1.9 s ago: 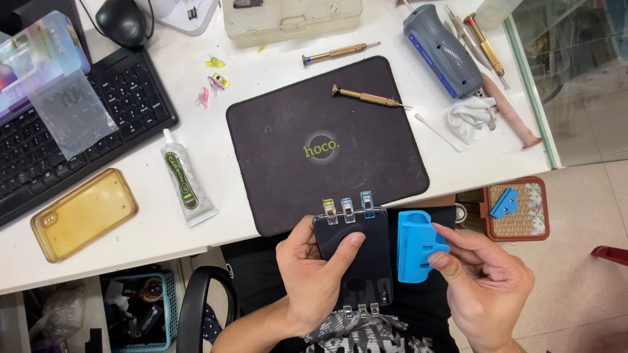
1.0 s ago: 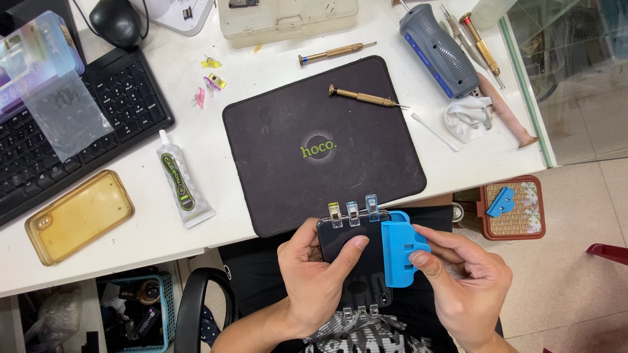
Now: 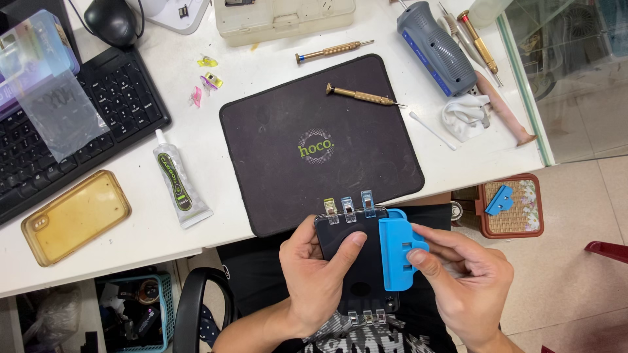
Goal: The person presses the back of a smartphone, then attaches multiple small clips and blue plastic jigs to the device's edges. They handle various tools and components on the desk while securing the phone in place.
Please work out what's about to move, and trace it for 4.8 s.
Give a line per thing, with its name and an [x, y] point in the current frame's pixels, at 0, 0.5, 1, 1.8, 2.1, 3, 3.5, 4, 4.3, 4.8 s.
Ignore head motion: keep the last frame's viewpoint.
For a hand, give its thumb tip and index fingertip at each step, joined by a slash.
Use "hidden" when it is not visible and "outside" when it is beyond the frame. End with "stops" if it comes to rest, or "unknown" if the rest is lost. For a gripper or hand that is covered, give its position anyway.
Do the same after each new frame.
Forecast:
black smartphone with clips on its ends: [356, 264] [361, 268] [360, 267] [352, 260] [350, 259] [277, 270] [272, 279] [331, 255] [339, 279] [340, 288]
blue plastic clamp: [400, 251] [401, 255] [396, 256] [386, 246] [387, 244] [302, 247] [299, 261] [366, 256] [371, 291] [350, 310]
blue plastic clamp: [499, 200] [499, 200] [499, 200] [499, 200] [499, 200] [499, 200] [499, 200] [500, 195] [504, 199] [437, 259]
left hand: [358, 235]/[352, 226] [363, 236]/[359, 227] [362, 236]/[357, 226] [351, 223]/[348, 212] [350, 223]/[348, 214] [265, 244]/[271, 220] [261, 251]/[266, 226] [324, 237]/[331, 225] [349, 260]/[355, 258] [347, 296]/[350, 277]
right hand: [414, 253]/[419, 228] [414, 256]/[419, 232] [409, 257]/[412, 230] [389, 265]/[387, 238] [388, 262]/[385, 233] [309, 122]/[306, 98] [514, 182]/[501, 161] [493, 178]/[516, 189] [493, 178]/[516, 189] [422, 281]/[422, 247]

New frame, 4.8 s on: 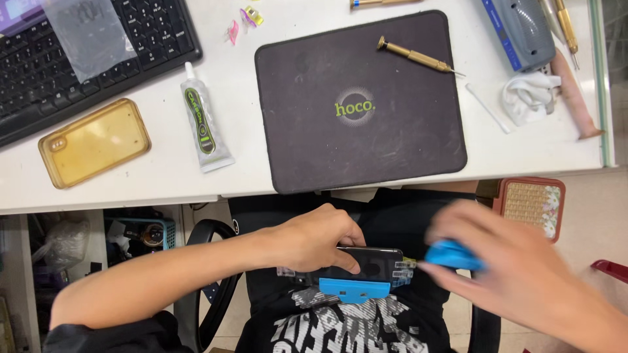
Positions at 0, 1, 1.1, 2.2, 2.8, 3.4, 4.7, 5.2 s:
black smartphone with clips on its ends: [348, 266] [328, 284] [322, 264] [302, 255] [295, 259] [303, 258] [311, 245] [307, 242]
blue plastic clamp: [354, 289] [317, 307] [315, 299] [281, 280] [284, 279] [287, 279] [293, 271] [294, 269]
blue plastic clamp: [454, 256] [374, 250] [381, 246] [407, 256] [384, 279] [383, 273] [367, 238] [358, 243]
left hand: [354, 275]/[359, 257] [329, 276]/[330, 216] [256, 290]/[232, 243] [302, 257]/[301, 238] [301, 263]/[301, 246] [312, 263]/[308, 249] [313, 250]/[312, 231] [308, 242]/[310, 226]
right hand: [434, 274]/[442, 241] [356, 273]/[361, 266] [356, 272]/[362, 263] [387, 238]/[374, 227] [347, 295]/[345, 264] [350, 280]/[359, 271] [378, 233]/[380, 225] [365, 235]/[367, 228]

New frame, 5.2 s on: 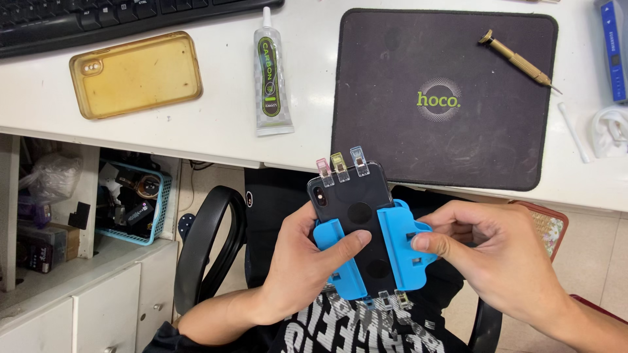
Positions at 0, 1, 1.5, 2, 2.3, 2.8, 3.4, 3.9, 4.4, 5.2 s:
black smartphone with clips on its ends: [360, 233] [366, 236] [337, 224] [328, 223] [327, 230] [347, 235] [351, 238] [353, 239] [352, 242] [346, 237]
blue plastic clamp: [339, 260] [342, 261] [315, 244] [301, 245] [299, 248] [316, 252] [319, 254] [322, 255] [321, 256] [316, 254]
blue plastic clamp: [405, 245] [406, 247] [377, 229] [367, 231] [366, 239] [385, 245] [387, 248] [390, 249] [386, 251] [383, 250]
small purple clip: hidden hidden outside outside [396, 91] [413, 170] [398, 188] [386, 191] [378, 194] [379, 189]
left hand: [364, 235]/[365, 216] [370, 238]/[371, 219] [338, 221]/[340, 195] [327, 219]/[331, 197] [325, 226]/[334, 198] [347, 233]/[352, 209] [350, 239]/[355, 215] [350, 239]/[353, 220] [349, 235]/[355, 218] [344, 231]/[348, 212]
right hand: [417, 240]/[417, 231] [415, 242]/[415, 235] [440, 66]/[446, 49] outside [424, 105]/[418, 88] [436, 176]/[423, 151] [420, 191]/[419, 190] [405, 194]/[406, 195] [396, 193]/[395, 193] [414, 143]/[402, 124]

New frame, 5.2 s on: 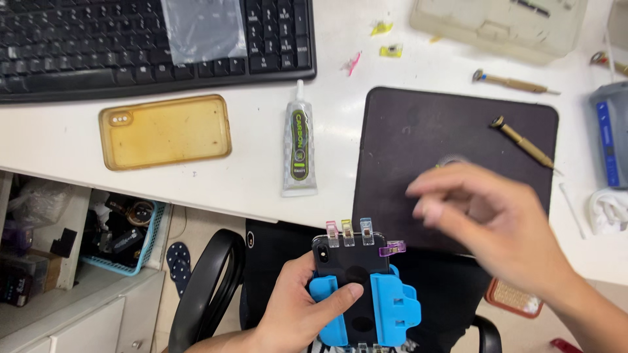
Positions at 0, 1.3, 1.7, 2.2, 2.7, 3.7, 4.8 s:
black smartphone with clips on its ends: [358, 293] [353, 279] [354, 279] [355, 278] [358, 285] [352, 283] [353, 289]
blue plastic clamp: [328, 310] [325, 299] [326, 299] [326, 299] [326, 302] [325, 302] [321, 294]
blue plastic clamp: [394, 308] [389, 291] [390, 291] [391, 291] [392, 294] [388, 294] [373, 316]
small purple clip: [392, 249] [382, 233] [384, 232] [383, 233] [388, 242] [381, 233] [410, 271]
small pink clip: [352, 64] [407, 240] [392, 245] [390, 249] [387, 257] [384, 249] [400, 279]
small yellow clip: [391, 51] [391, 51] [391, 51] [391, 51] [391, 51] [391, 51] [403, 125]
left hand: [356, 287]/[359, 266] [351, 277]/[354, 254] [352, 278]/[356, 255] [351, 276]/[356, 257] [353, 282]/[357, 263] [349, 279]/[354, 255] [353, 302]/[366, 267]
right hand: [427, 209]/[415, 189] [427, 242]/[419, 219] [412, 242]/[432, 238] [410, 241]/[452, 240] [407, 253]/[451, 251] [435, 216]/[433, 199] [419, 136]/[424, 116]

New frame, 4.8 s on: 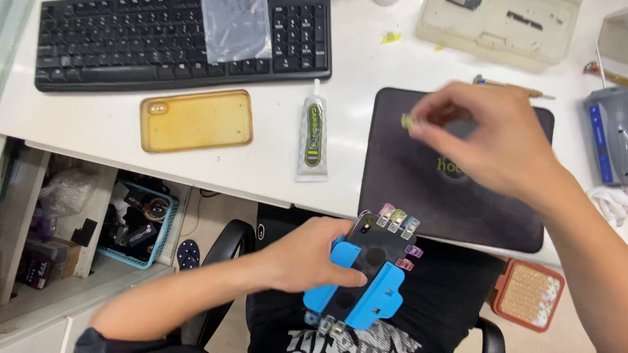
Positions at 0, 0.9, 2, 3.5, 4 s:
black smartphone with clips on its ends: [360, 273] [375, 272] [383, 211] [380, 216] [378, 216]
blue plastic clamp: [331, 276] [363, 248] [415, 187] [413, 201] [411, 201]
blue plastic clamp: [378, 297] [357, 301] [346, 198] [344, 210] [342, 212]
small purple clip: [413, 252] [420, 312] [364, 269] [359, 271] [359, 271]
small pink clip: [404, 264] [403, 309] [360, 253] [360, 259] [359, 261]
small yellow clip: [409, 123] hidden hidden [451, 249] [440, 245]
left hand: [360, 283]/[373, 253] [374, 288]/[396, 249] [378, 232]/[369, 202] [377, 234]/[365, 213] [376, 236]/[365, 214]
right hand: [423, 135]/[427, 118] [419, 276]/[423, 266] [445, 254]/[422, 231] [466, 256]/[460, 236] [459, 246]/[467, 240]

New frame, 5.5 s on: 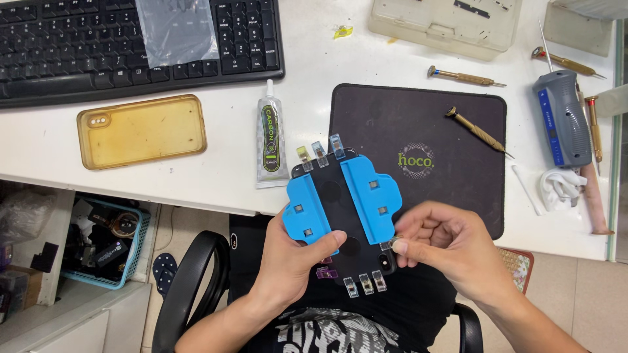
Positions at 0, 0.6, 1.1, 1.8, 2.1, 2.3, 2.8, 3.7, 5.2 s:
black smartphone with clips on its ends: [343, 216] [344, 216] [343, 214] [328, 213] [315, 210] [314, 207] stops
blue plastic clamp: [372, 198] [373, 199] [371, 196] [351, 193] [339, 186] [338, 185] [334, 179] stops
blue plastic clamp: [306, 213] [308, 214] [307, 211] [289, 211] [276, 209] stops
small purple clip: [327, 274] [328, 272] [327, 272] [315, 272] [305, 270] [305, 268] [311, 259] stops
small pink clip: [326, 261] [328, 261] [326, 260] [311, 260] [300, 258] [299, 256] [307, 248] stops
small yellow clip: [390, 244] [388, 245] [390, 240] [378, 237] [367, 228] [365, 226] [368, 215] [368, 213] [372, 218]
small yellow clip: [342, 32] [342, 32] [342, 32] [342, 32] [345, 44] [347, 52] [395, 220] [379, 224] [377, 231]
left hand: [340, 236]/[331, 212] [342, 236]/[332, 217] [340, 234]/[331, 211] [323, 235]/[316, 212] [312, 230]/[304, 206] [312, 227]/[303, 203] [314, 222]/[304, 206] [314, 222]/[303, 202] [314, 224]/[302, 210]
right hand: [399, 245]/[399, 236] [399, 243]/[402, 248] [396, 247]/[394, 244] [411, 81]/[415, 68] [349, 43]/[352, 37] [340, 55]/[343, 40] [409, 214]/[406, 208] [395, 218]/[390, 217] [387, 226]/[385, 220]

